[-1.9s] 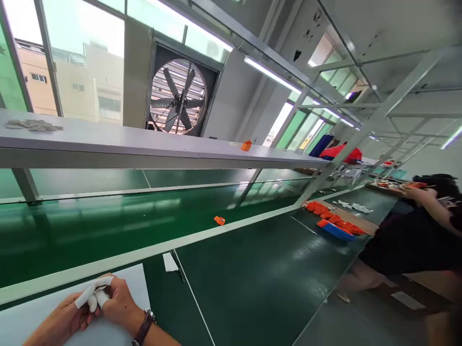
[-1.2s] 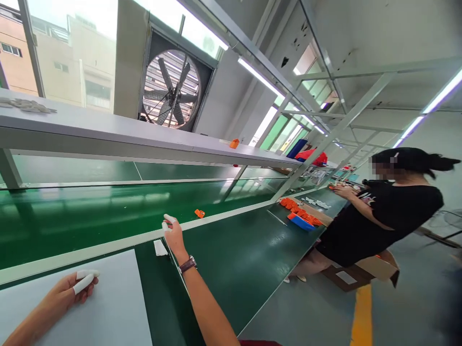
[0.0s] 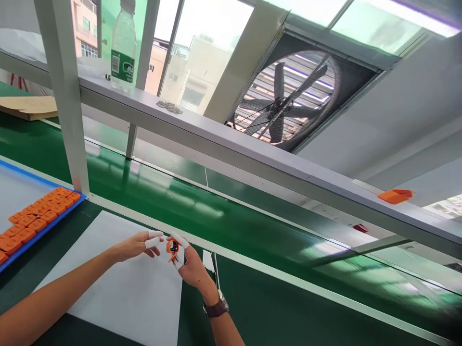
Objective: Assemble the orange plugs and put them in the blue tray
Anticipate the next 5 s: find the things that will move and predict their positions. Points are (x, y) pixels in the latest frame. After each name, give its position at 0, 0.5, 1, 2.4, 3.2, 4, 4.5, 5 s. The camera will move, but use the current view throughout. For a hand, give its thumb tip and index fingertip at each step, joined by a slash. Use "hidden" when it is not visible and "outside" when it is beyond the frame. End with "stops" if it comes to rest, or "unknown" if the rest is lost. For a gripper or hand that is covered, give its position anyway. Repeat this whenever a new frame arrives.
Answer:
orange plug: (173, 248) (137, 242) (143, 237) (152, 239) (155, 235) outside outside hidden
left hand: (159, 241)/(165, 239) (142, 251)/(150, 238) (145, 258)/(149, 249) (146, 259)/(151, 249) (146, 250)/(151, 245) (5, 219)/(6, 206) outside/(11, 220) (38, 212)/(47, 198)
right hand: (175, 257)/(172, 232) (150, 256)/(146, 246) (152, 255)/(152, 247) (149, 258)/(150, 246) (154, 255)/(151, 243) (151, 266)/(147, 253) (149, 266)/(146, 254) (146, 262)/(143, 251)

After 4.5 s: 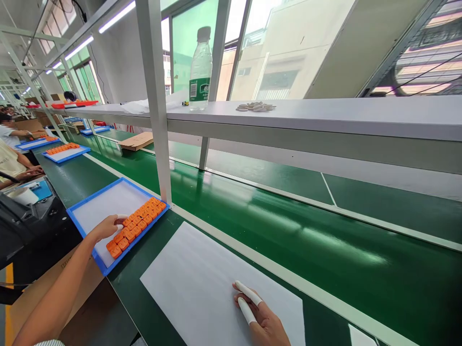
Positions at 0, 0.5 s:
left hand: (124, 227)/(130, 219) (144, 218)/(148, 207)
right hand: (241, 307)/(233, 286) (236, 298)/(230, 282)

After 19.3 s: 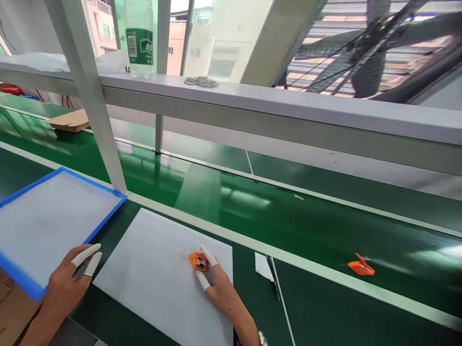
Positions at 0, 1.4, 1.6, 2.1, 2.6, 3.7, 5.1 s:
orange plug: (198, 261) (179, 259) (179, 258) (180, 258) (182, 261) (183, 260) (117, 197)
left hand: (109, 260)/(108, 249) (179, 260)/(186, 255) (181, 258)/(184, 255) (179, 258)/(187, 252) (179, 264)/(187, 255) (180, 261)/(185, 253) (118, 194)/(116, 194)
right hand: (201, 270)/(202, 246) (186, 271)/(183, 256) (186, 270)/(183, 256) (188, 267)/(185, 254) (188, 264)/(186, 252) (186, 270)/(183, 249) (187, 267)/(182, 253)

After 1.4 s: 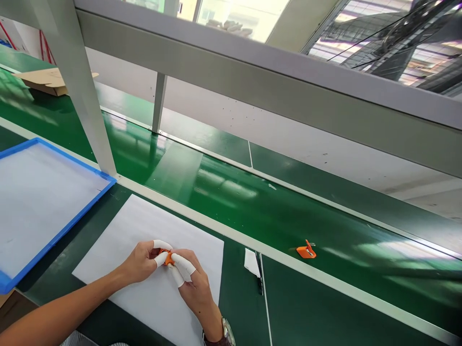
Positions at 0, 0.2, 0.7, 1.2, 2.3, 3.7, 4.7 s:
orange plug: (168, 258) (168, 257) (170, 256) (171, 258) (173, 257) (101, 181) (94, 185)
orange plug: (306, 252) (306, 252) (306, 252) (306, 252) (306, 252) (306, 252) (176, 245)
left hand: (168, 255)/(176, 249) (170, 254)/(174, 249) (168, 254)/(177, 247) (168, 259)/(177, 249) (169, 256)/(175, 248) (102, 177)/(101, 177) (170, 243)/(176, 228)
right hand: (174, 267)/(173, 254) (174, 266)/(173, 255) (176, 263)/(175, 252) (177, 260)/(176, 245) (175, 266)/(173, 244) (175, 262)/(172, 246) (181, 231)/(192, 211)

